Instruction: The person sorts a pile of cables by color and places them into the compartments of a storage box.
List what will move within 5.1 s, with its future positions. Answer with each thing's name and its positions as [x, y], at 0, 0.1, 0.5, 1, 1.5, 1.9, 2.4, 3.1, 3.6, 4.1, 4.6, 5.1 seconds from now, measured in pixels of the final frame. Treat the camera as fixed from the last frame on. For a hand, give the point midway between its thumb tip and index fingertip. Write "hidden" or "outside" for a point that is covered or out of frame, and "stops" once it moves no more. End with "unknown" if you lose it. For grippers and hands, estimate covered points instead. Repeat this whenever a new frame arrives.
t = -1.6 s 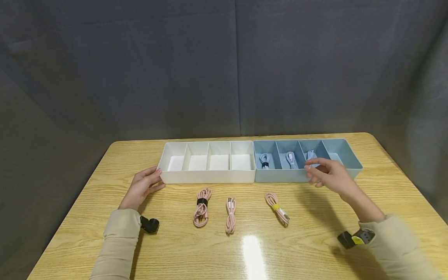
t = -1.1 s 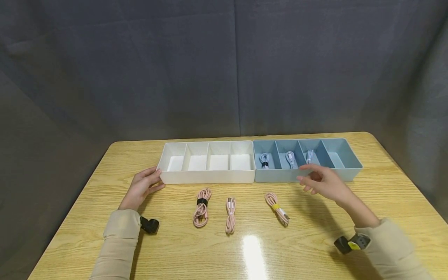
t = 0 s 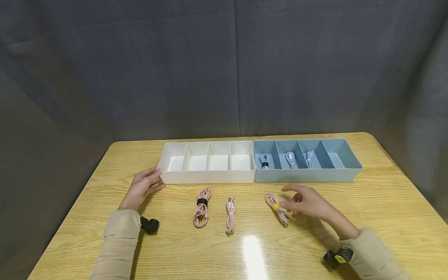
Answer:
pink cable with yellow tie: [277, 208] [277, 208] [277, 209] [278, 208] [278, 208] [279, 207] [277, 202] [272, 191] [267, 180] [260, 171] [256, 160] [251, 155]
right hand: [278, 194] [278, 196] [277, 205] [278, 208] [279, 209] [280, 208] [282, 202] [277, 192] [271, 182] [264, 173] [258, 164] [252, 159]

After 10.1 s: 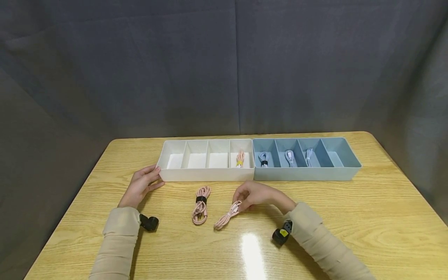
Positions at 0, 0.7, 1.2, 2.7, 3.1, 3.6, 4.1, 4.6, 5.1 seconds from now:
plain pink coiled cable: [227, 215] [231, 214] [229, 203] [224, 167] [222, 160] [221, 152] [214, 160] stops
right hand: [237, 205] [241, 202] [242, 195] [235, 172] [232, 166] [228, 160] [227, 156] [221, 162] [216, 169]

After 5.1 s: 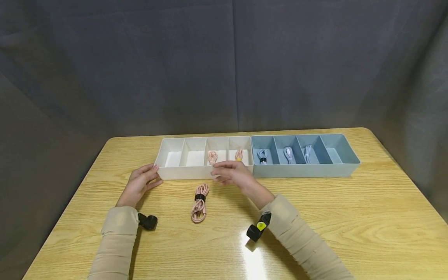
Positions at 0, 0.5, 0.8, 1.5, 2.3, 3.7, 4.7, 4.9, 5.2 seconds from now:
pink cable with black strap: [199, 201] [199, 201] [199, 201] [202, 203] [206, 210] [198, 189] [195, 161] [196, 156] [196, 151]
right hand: [215, 167] [210, 176] [208, 184] [208, 189] [216, 202] [212, 194] [205, 171] [205, 166] [204, 161]

